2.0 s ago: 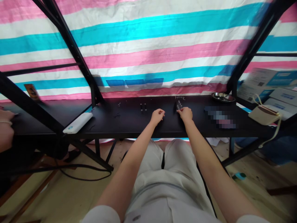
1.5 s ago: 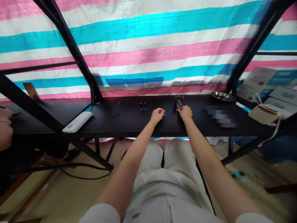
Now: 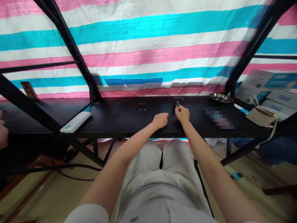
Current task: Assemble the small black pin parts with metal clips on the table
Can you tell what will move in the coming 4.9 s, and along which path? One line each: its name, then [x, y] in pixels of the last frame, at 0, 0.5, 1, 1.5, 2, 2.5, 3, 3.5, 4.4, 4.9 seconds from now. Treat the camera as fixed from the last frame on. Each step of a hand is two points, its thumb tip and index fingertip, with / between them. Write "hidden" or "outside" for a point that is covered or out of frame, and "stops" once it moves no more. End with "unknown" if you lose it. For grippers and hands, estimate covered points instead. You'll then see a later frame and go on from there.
small black pin: [144, 107] [149, 107] [154, 107] [159, 106] [161, 110] [162, 110] [161, 110] stops
left hand: [167, 118]/[168, 119] [150, 102]/[152, 96] [147, 107]/[149, 108] [159, 106]/[160, 107] [160, 109]/[160, 109] [161, 110]/[161, 109] [160, 107]/[159, 112] [158, 105]/[158, 113] stops
right hand: [177, 108]/[177, 113] [177, 108]/[177, 113] [177, 108]/[177, 113] [166, 110]/[167, 112] [165, 111]/[166, 113] [166, 111]/[166, 112] [165, 112]/[165, 113] [164, 112]/[164, 113] [164, 112]/[165, 114] [164, 113]/[162, 112]

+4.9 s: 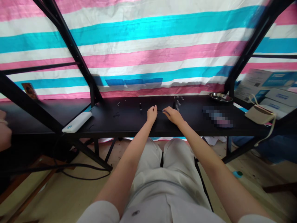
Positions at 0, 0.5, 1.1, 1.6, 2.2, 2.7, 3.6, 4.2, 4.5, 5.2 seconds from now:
small black pin: [141, 107] [141, 107] [141, 107] [141, 107] [141, 107] [141, 107] [141, 107] [146, 108] [157, 108] [161, 110]
small black pin: [159, 110] [161, 112] [163, 113] [174, 112] hidden hidden hidden hidden hidden hidden
small metal clip: [163, 111] [162, 109] [171, 110] [177, 111] [179, 111] [180, 112] [181, 111] hidden hidden hidden
right hand: [164, 113]/[162, 111] [165, 111]/[164, 111] [165, 115]/[164, 115] [175, 113]/[176, 113] [175, 113]/[176, 114] [177, 113]/[179, 113] [179, 112]/[180, 111] [183, 109]/[183, 109] [176, 108]/[176, 109] [166, 113]/[166, 113]

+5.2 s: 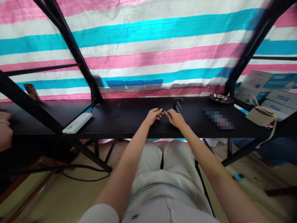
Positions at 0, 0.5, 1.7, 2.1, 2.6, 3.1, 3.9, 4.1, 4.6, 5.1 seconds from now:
small black pin: [161, 111] [162, 112] [174, 114] [174, 114] [174, 113] [161, 110] [153, 109] [154, 108] [156, 111] [158, 112]
small metal clip: [165, 113] [166, 113] [180, 115] [180, 115] [180, 115] [176, 117] [158, 112] [158, 111] [160, 114] hidden
left hand: [163, 109]/[162, 111] [163, 110]/[161, 111] [176, 117]/[174, 117] [175, 118]/[172, 116] [175, 116]/[177, 112] [161, 110]/[162, 109] [151, 110]/[151, 109] [151, 109]/[151, 108] [154, 110]/[155, 109] [159, 111]/[158, 109]
right hand: [167, 114]/[166, 114] [166, 115]/[166, 114] [179, 116]/[179, 116] [180, 116]/[180, 116] [180, 117]/[180, 116] [175, 119]/[175, 120] [161, 116]/[161, 116] [161, 115]/[161, 116] stops

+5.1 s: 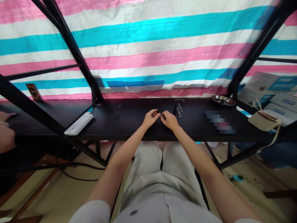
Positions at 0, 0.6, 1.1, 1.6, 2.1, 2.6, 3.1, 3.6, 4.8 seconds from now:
small black pin: [158, 115] [145, 105] [143, 107] stops
small black pin: hidden hidden hidden hidden hidden [175, 113] [168, 111] [164, 111] [148, 109]
small metal clip: hidden [180, 115] [180, 115] [181, 116] [181, 116] [181, 116] [175, 118] [169, 117] hidden
left hand: [160, 114]/[159, 112] [147, 107]/[146, 108] [146, 110]/[143, 110] [163, 113]/[166, 107] [174, 116]/[177, 112] [177, 115]/[176, 114] [166, 110]/[166, 110] [162, 110]/[162, 111] [149, 109]/[148, 107]
right hand: [161, 116]/[161, 116] [162, 117]/[160, 116] [162, 117]/[160, 116] [171, 120]/[171, 123] [179, 119]/[181, 118] [179, 116]/[180, 117] [174, 119]/[175, 119] [168, 117]/[169, 118] [152, 112]/[153, 112]

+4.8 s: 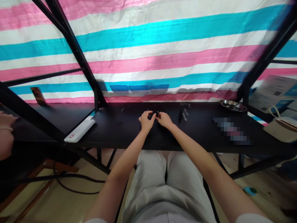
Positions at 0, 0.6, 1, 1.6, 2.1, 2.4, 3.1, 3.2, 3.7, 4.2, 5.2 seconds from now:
small black pin: hidden hidden hidden hidden hidden hidden [180, 115] [180, 115] [170, 113] [160, 112] [165, 115]
small metal clip: hidden hidden hidden hidden [186, 119] [186, 119] [186, 118] [186, 118] [181, 121] [165, 113] hidden
left hand: [154, 115]/[153, 113] [144, 116]/[145, 114] [144, 116]/[145, 114] [147, 116]/[149, 113] [176, 117]/[181, 111] [178, 118]/[184, 112] [178, 119]/[180, 118] [179, 120]/[179, 119] [168, 114]/[168, 113] [158, 114]/[158, 113] [162, 117]/[166, 114]
right hand: [156, 118]/[158, 118] [151, 116]/[152, 116] [151, 116]/[152, 115] [165, 121]/[164, 122] [191, 119]/[191, 118] [185, 122]/[187, 120] [184, 120]/[186, 120] [185, 120]/[186, 120] [179, 122]/[180, 122] [166, 117]/[166, 118] [165, 118]/[166, 119]

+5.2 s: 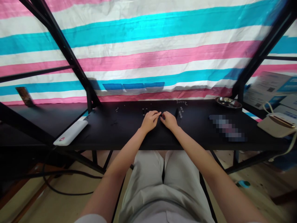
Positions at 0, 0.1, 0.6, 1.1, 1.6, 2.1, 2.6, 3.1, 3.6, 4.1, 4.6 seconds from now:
small black pin: [161, 114] [161, 114] [159, 116] [156, 112] [149, 111] stops
small black pin: hidden hidden hidden hidden hidden hidden [177, 113] [176, 113] [166, 116] [168, 115] [170, 117]
small metal clip: hidden hidden hidden hidden hidden hidden [181, 116] [182, 115] [181, 116] [173, 116] [172, 118]
left hand: [158, 117]/[161, 113] [158, 116]/[161, 113] [157, 116]/[159, 115] [141, 109]/[143, 108] [141, 109]/[143, 108] [143, 110]/[146, 108] [170, 117]/[177, 110] [174, 117]/[175, 116] [165, 116]/[166, 116] [166, 115]/[167, 115] [168, 118]/[170, 117]
right hand: [161, 117]/[162, 118] [160, 117]/[161, 117] [159, 119]/[159, 119] [155, 116]/[156, 116] [149, 115]/[150, 114] [156, 110]/[156, 110] [188, 115]/[187, 113] [181, 118]/[182, 117] [179, 118]/[180, 119] [173, 119]/[174, 120] [171, 119]/[172, 120]

